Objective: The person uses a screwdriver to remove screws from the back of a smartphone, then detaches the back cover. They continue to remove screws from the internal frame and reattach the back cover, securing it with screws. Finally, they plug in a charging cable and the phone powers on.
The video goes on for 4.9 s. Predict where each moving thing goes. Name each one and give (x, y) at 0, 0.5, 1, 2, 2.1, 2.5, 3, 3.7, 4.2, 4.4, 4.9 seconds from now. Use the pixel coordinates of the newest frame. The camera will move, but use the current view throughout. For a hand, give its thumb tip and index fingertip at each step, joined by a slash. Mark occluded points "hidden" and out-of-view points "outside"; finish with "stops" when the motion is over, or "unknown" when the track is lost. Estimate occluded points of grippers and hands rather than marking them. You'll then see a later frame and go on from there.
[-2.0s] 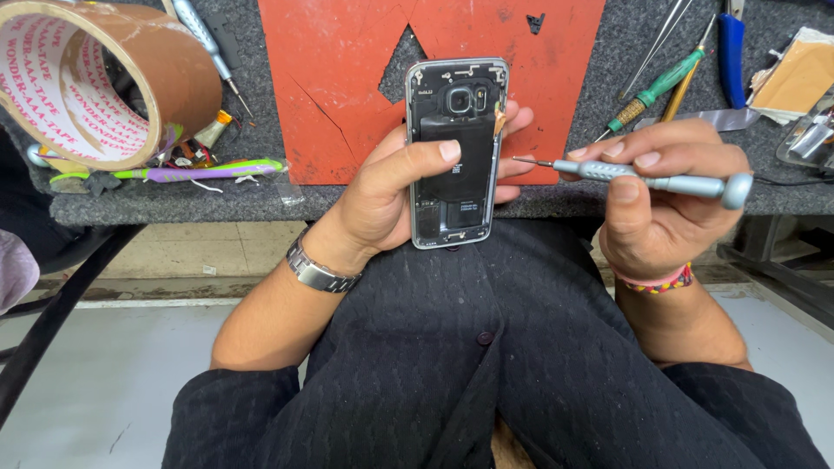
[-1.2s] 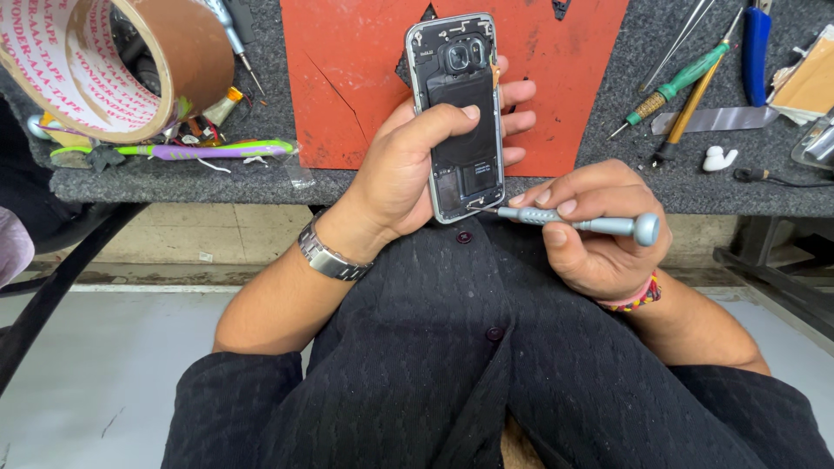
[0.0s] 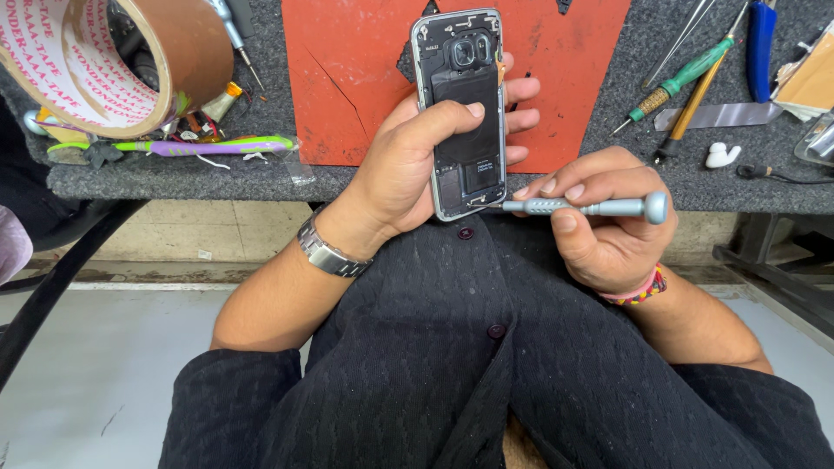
black Samsung smartphone: (461, 115) (460, 113) (431, 100) (424, 96) (421, 95) (410, 76) (564, 219) (563, 227) (557, 239) (550, 242) (553, 233)
silver-blue precision screwdriver: (577, 207) (573, 213) (521, 206) (530, 203) (546, 199) (536, 130) (707, 135) (675, 172) (684, 204) (682, 212) (662, 219)
left hand: (471, 110)/(507, 57) (470, 109)/(503, 56) (446, 111)/(469, 33) (432, 102)/(451, 25) (429, 101)/(449, 17) (401, 87)/outside (522, 218)/(556, 169) (550, 199)/(564, 166) (576, 242)/(549, 231) (575, 247)/(550, 233) (561, 232)/(536, 219)
right hand: (561, 213)/(579, 192) (552, 216)/(569, 198) (524, 230)/(555, 209) (516, 227)/(548, 211) (520, 217)/(541, 184) (516, 147)/(507, 129) (634, 168)/(620, 157) (606, 205)/(598, 182) (594, 233)/(600, 211) (587, 237)/(597, 219) (594, 229)/(583, 203)

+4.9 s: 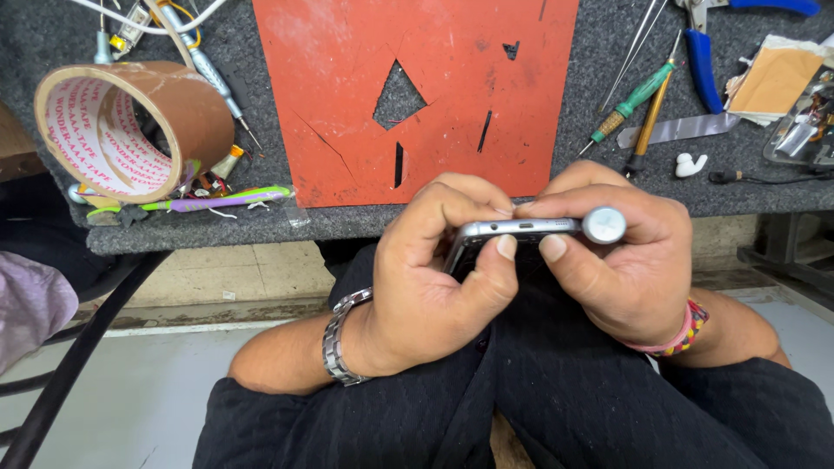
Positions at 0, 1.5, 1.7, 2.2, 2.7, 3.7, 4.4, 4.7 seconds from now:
black Samsung smartphone: (511, 248) (496, 254) (488, 242) (435, 96) (436, 65) (414, 47) stops
silver-blue precision screwdriver: (601, 228) (603, 253) (596, 235) (628, 105) (614, 61) (568, 47) (566, 43) (561, 43)
left hand: (514, 247)/(493, 237) (519, 253)/(486, 236) (504, 224)/(486, 200) (460, 66)/outside (467, 95)/(472, 44) (459, 69)/(465, 20) stops
right hand: (547, 242)/(535, 220) (540, 253)/(523, 219) (536, 228)/(519, 202) (636, 84)/(597, 84) (533, 58)/(568, 52) (495, 26)/(533, 37) (493, 19)/(530, 25) (493, 22)/(530, 28)

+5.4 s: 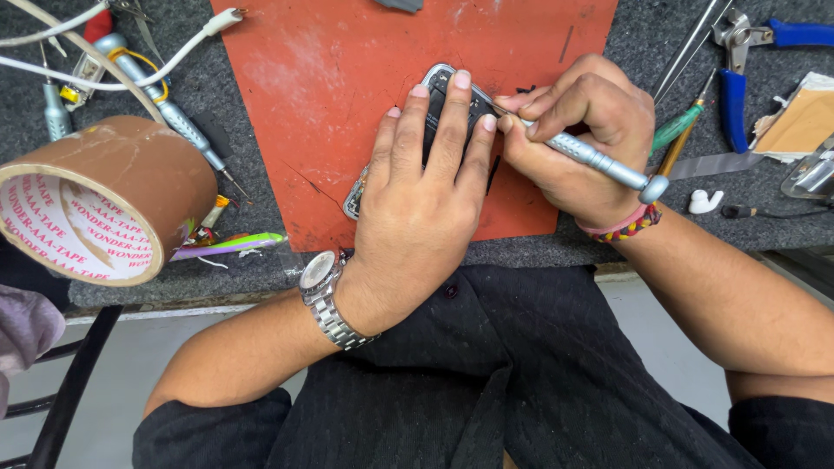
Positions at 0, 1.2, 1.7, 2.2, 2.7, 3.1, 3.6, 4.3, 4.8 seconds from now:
black Samsung smartphone: (425, 141) (439, 189) (463, 206) (464, 213) (458, 217) (441, 286) (448, 322) (375, 344) (387, 344)
silver-blue precision screwdriver: (580, 151) (669, 140) (689, 204) (546, 267) (537, 272) (645, 294) (586, 331) (768, 220) (798, 200)
left hand: (472, 162)/(482, 115) (395, 237)/(359, 201) (453, 240)/(409, 208) (447, 234)/(456, 200) (430, 241)/(450, 190) (408, 296)/(434, 253) (418, 311)/(410, 277) (360, 302)/(354, 274) (359, 306)/(355, 284)
right hand: (503, 114)/(542, 131) (618, 107)/(635, 100) (636, 160)/(633, 147) (521, 217)/(491, 192) (511, 226)/(481, 203) (578, 242)/(579, 213) (512, 304)/(505, 288) (799, 218)/(764, 216) (811, 213)/(811, 203)

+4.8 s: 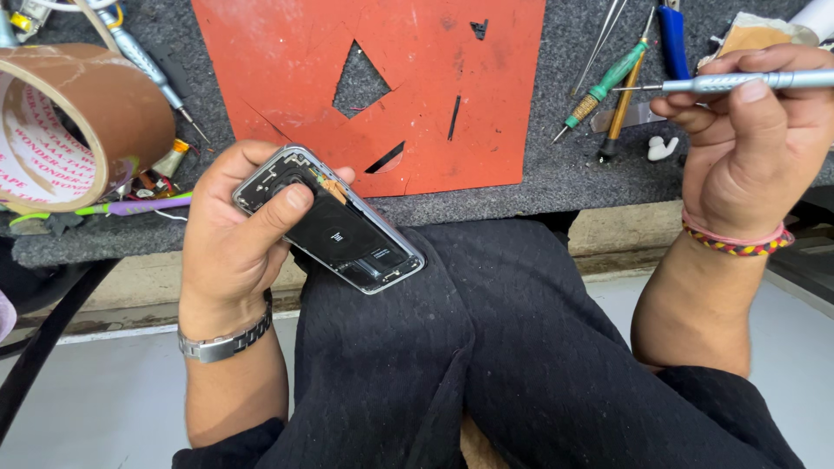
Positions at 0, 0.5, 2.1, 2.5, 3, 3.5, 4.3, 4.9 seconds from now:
black Samsung smartphone: (331, 223) (116, 306) (263, 293) (341, 257) (359, 213) (354, 198) (378, 186) (377, 185)
silver-blue precision screwdriver: (736, 82) (612, 69) outside outside hidden hidden (563, 170) (562, 179)
left hand: (303, 190)/(299, 172) (32, 306)/(26, 286) (255, 241)/(254, 226) (346, 237)/(365, 185) (371, 190)/(303, 79) (374, 181)/(361, 94) (424, 199)/(425, 163) (422, 197)/(424, 171)
right hand: (749, 90)/(749, 84) (638, 66)/(618, 70) (362, 18)/outside outside outside outside (574, 170)/(586, 141) (567, 176)/(578, 152)

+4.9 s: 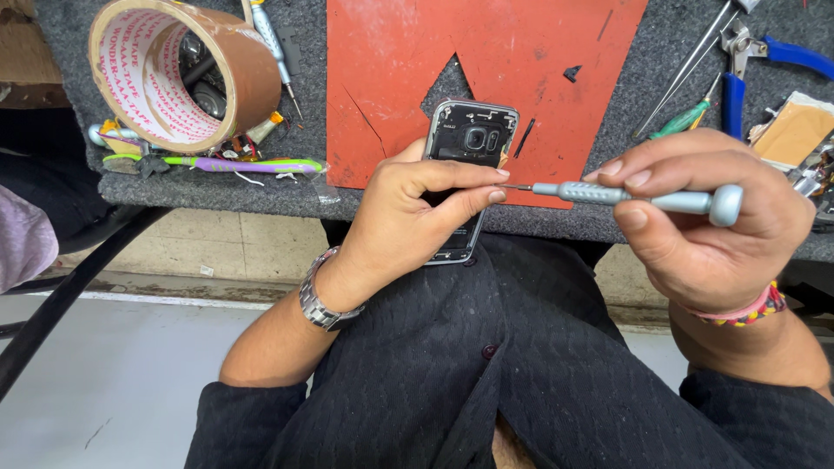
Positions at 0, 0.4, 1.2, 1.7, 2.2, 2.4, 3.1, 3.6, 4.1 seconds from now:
black Samsung smartphone: (463, 180) (462, 181) (475, 180) (468, 170) (455, 155) stops
silver-blue precision screwdriver: (623, 197) (616, 208) (583, 222) (584, 229) (532, 256) (531, 259) (542, 256) (535, 255) (522, 241)
left hand: (496, 197)/(501, 176) (495, 199)/(499, 175) (472, 195)/(471, 105) (413, 158)/(467, 112) (364, 125)/(456, 104) (357, 118)/(451, 100) (426, 179)/(450, 97) (431, 194)/(444, 97) (441, 209)/(441, 96)
right hand: (628, 194)/(640, 177) (611, 213)/(630, 193) (578, 228)/(604, 206) (575, 235)/(595, 215) (523, 263)/(537, 243) (524, 268)/(535, 251) (539, 263)/(549, 251) (530, 265)/(541, 253) (525, 261)/(546, 246)

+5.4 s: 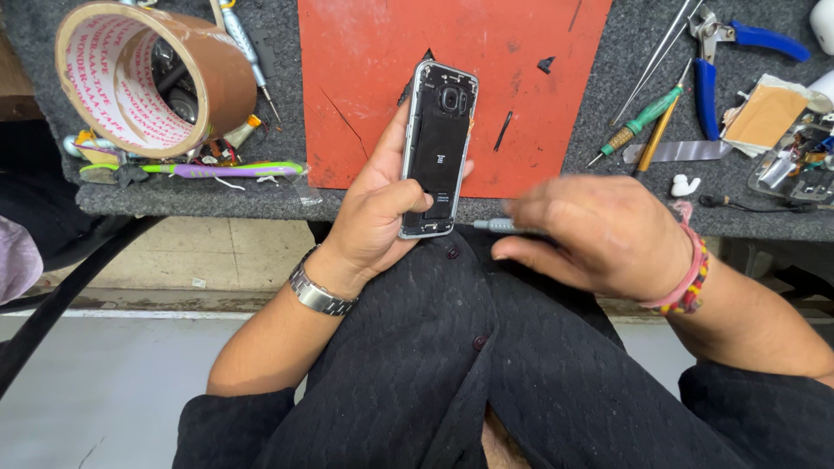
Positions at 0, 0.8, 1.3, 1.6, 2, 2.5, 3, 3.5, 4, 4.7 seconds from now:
black Samsung smartphone: (438, 150) (442, 153) (444, 154) (445, 154) (443, 141) (445, 139) (443, 150) (452, 156) (458, 165) (459, 181)
silver-blue precision screwdriver: (502, 227) (526, 225) (598, 145) (633, 105) (706, 23) (538, 163) (540, 163) (539, 151) (548, 164) (538, 174)
translucent Samsung back cover: hidden hidden hidden hidden (571, 45) (450, 145) (450, 154) (454, 159) (459, 170) (461, 186)
left hand: (424, 203)/(424, 89) (431, 195)/(435, 95) (428, 155)/(449, 115) (416, 153)/(450, 114) (406, 147)/(434, 103) (425, 145)/(441, 103) (426, 151)/(444, 132) (431, 162)/(448, 145) (448, 170)/(440, 114) (435, 177)/(446, 135)
right hand: (510, 257)/(529, 226) (528, 235)/(530, 191) unknown

